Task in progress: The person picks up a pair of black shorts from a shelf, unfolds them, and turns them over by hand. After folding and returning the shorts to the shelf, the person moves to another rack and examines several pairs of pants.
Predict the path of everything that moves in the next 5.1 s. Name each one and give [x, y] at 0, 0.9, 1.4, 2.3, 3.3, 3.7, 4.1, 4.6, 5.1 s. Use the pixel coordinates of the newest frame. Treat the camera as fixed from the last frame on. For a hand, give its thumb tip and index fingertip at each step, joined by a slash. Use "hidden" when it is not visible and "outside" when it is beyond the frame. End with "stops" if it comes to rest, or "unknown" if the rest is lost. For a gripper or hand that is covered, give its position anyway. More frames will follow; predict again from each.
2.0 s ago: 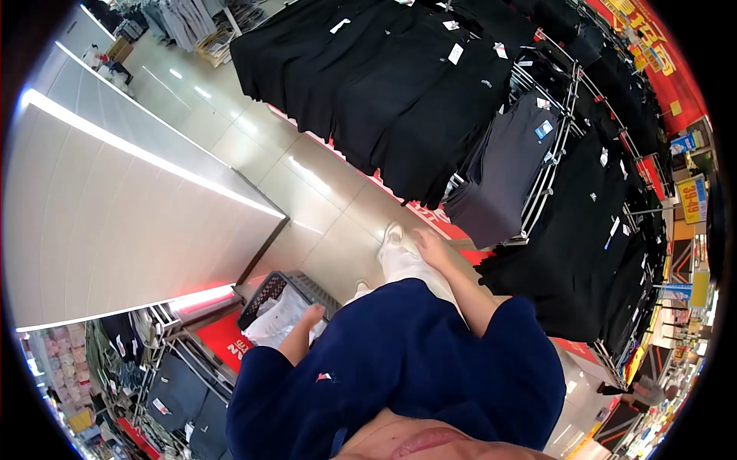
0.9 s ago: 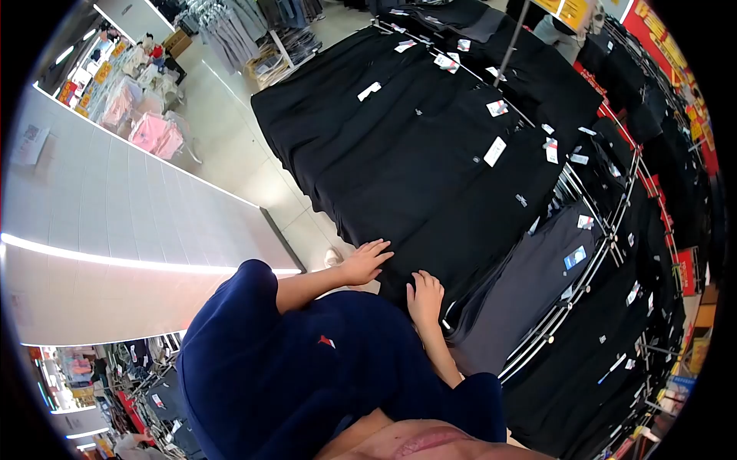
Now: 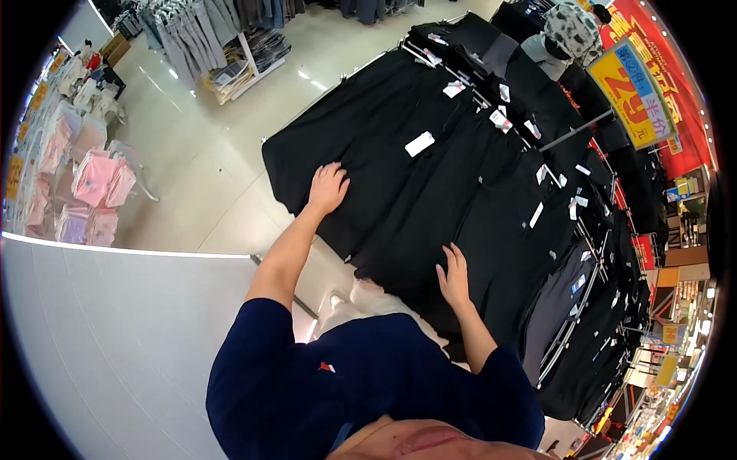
black drawstring pants: [415, 167] [419, 174] [421, 158] [402, 393] [449, 328] [432, 302] [404, 292] [418, 322] [443, 366]
left hand: [347, 178]/[344, 168] [348, 182]/[349, 175] [346, 184]/[348, 177] [341, 234]/[347, 239] [388, 379]/[444, 336] [392, 321]/[418, 299] [376, 292]/[398, 284] [400, 267]/[409, 266] [450, 332]/[456, 335]
right hand: [440, 266]/[447, 248] [461, 94]/[469, 100] [453, 75]/[457, 73] [517, 430]/[536, 425] [412, 346]/[429, 355] [374, 316]/[408, 328] [391, 297]/[418, 298] [473, 383]/[488, 377] [477, 447]/[486, 447]

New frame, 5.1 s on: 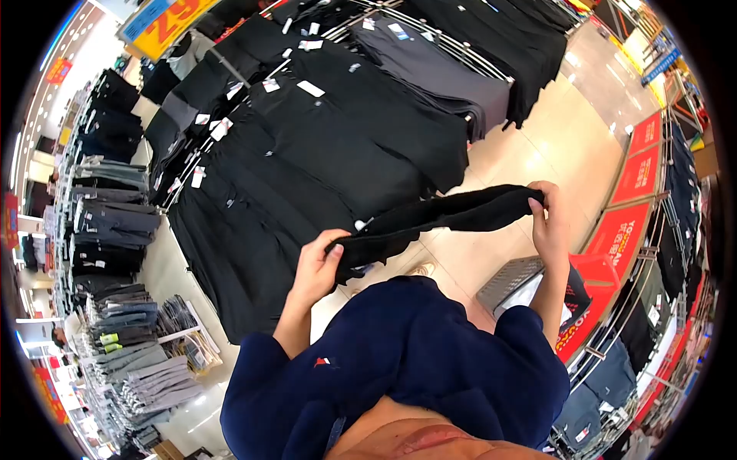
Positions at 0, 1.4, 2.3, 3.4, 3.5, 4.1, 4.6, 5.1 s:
black drawstring pants: [432, 219] [574, 137] [578, 89] [636, 109] [641, 112] [645, 106] [639, 81] [639, 68]
left hand: [338, 245]/[346, 236] [511, 90]/[524, 83] [523, 71]/[519, 63] [595, 60]/[595, 55] [601, 62]/[602, 58] [603, 50]/[606, 50] [614, 48]/[619, 50] [614, 42]/[616, 41]
right hand: [531, 199]/[532, 188] [631, 183]/[637, 179] [630, 120]/[637, 120] [664, 153]/[668, 154] [666, 154]/[671, 155] [672, 151]/[675, 154] [661, 115]/[662, 110] [662, 96]/[666, 98]

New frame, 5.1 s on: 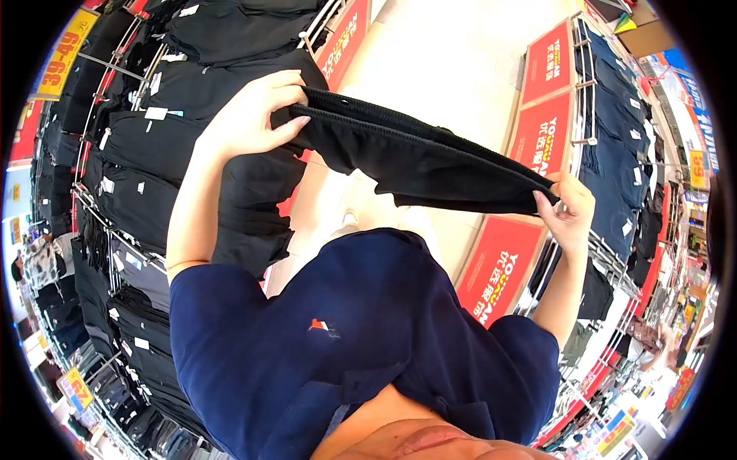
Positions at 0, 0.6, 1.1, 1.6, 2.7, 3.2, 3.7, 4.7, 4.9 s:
black drawstring pants: [415, 159] [521, 60] [529, 40] [544, 29] hidden [491, 96] [475, 41] outside outside
left hand: [294, 114]/[298, 106] [396, 3]/outside outside outside unknown
right hand: [535, 194]/[555, 200] [595, 80]/[603, 80] [589, 55]/[597, 59] [605, 36]/[605, 36] unknown

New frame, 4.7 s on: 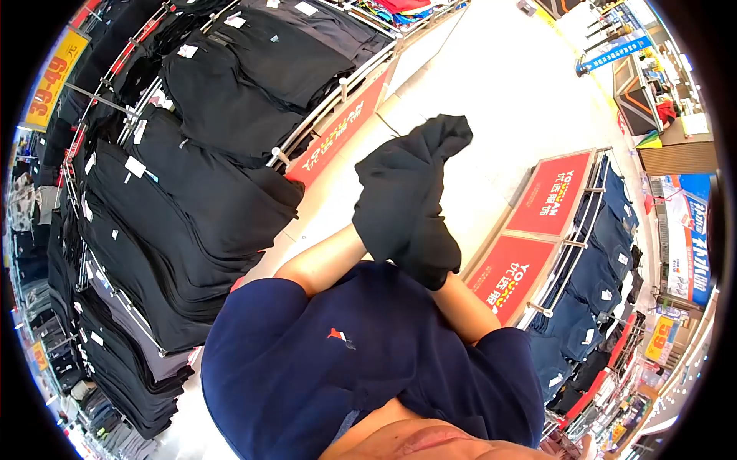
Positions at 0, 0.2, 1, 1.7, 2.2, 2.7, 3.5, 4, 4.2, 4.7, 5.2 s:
black drawstring pants: [405, 201] [411, 184] [453, 142] [520, 138] [529, 92] [512, 44] [481, 9] [486, 3] [478, 36] [509, 39] [523, 31]
left hand: [446, 169]/[449, 139] [450, 163]/[452, 133] [487, 116]/[483, 100] [527, 125]/[527, 119] [527, 72]/[528, 69] [501, 40]/[499, 37] [477, 1]/outside [489, 1]/outside [501, 11]/[492, 7] [529, 65]/[520, 62] [516, 37]/[514, 52]
right hand: [387, 234]/[397, 204] [404, 210]/[420, 175] [442, 182]/[441, 154] [515, 141]/[506, 123] [528, 102]/[525, 87] [513, 42]/[509, 40] [486, 18]/[484, 20] [480, 23]/[477, 34] [451, 24]/[461, 44] [485, 13]/[477, 14] [535, 17]/[530, 15]

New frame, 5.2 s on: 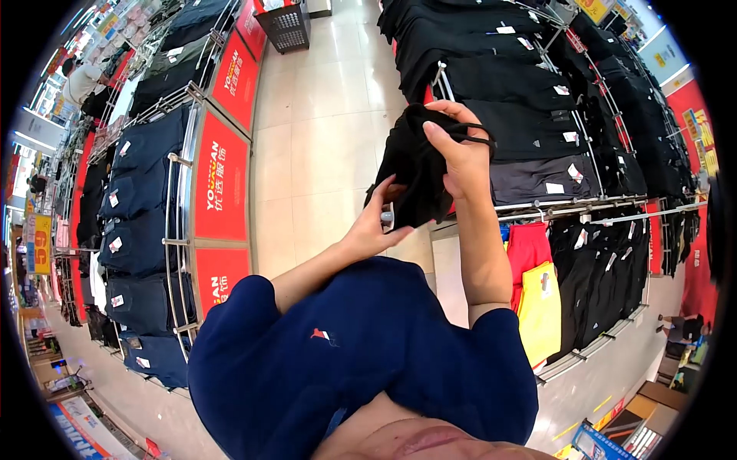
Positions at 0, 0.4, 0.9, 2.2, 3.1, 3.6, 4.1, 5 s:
black drawstring pants: [415, 170] [383, 195] [338, 202] [300, 137] [324, 36] [326, 41] [308, 20] outside
left hand: [411, 234]/[394, 176] [321, 195]/[329, 186] [268, 189]/[276, 168] [248, 167]/[256, 164] [241, 65]/[241, 58] [274, 59]/[284, 54] [267, 33]/[274, 32] outside
right hand: [424, 127]/[428, 107] [448, 167]/[444, 152] [411, 224]/[420, 208] [333, 138]/[333, 136] [417, 32]/[403, 29] [388, 38]/[381, 37] [355, 11]/[351, 11] outside

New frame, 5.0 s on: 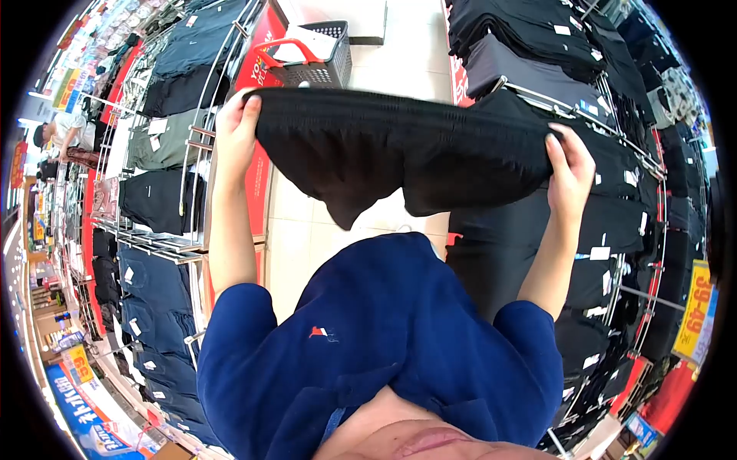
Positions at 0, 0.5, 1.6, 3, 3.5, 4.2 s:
black drawstring pants: [401, 147] [454, 74] outside outside outside outside
left hand: [260, 94]/[273, 92] [318, 9]/[327, 15] [384, 3]/[385, 2] outside outside outside
right hand: [541, 136]/[539, 122] [560, 66]/[554, 59] [382, 8]/outside outside outside outside

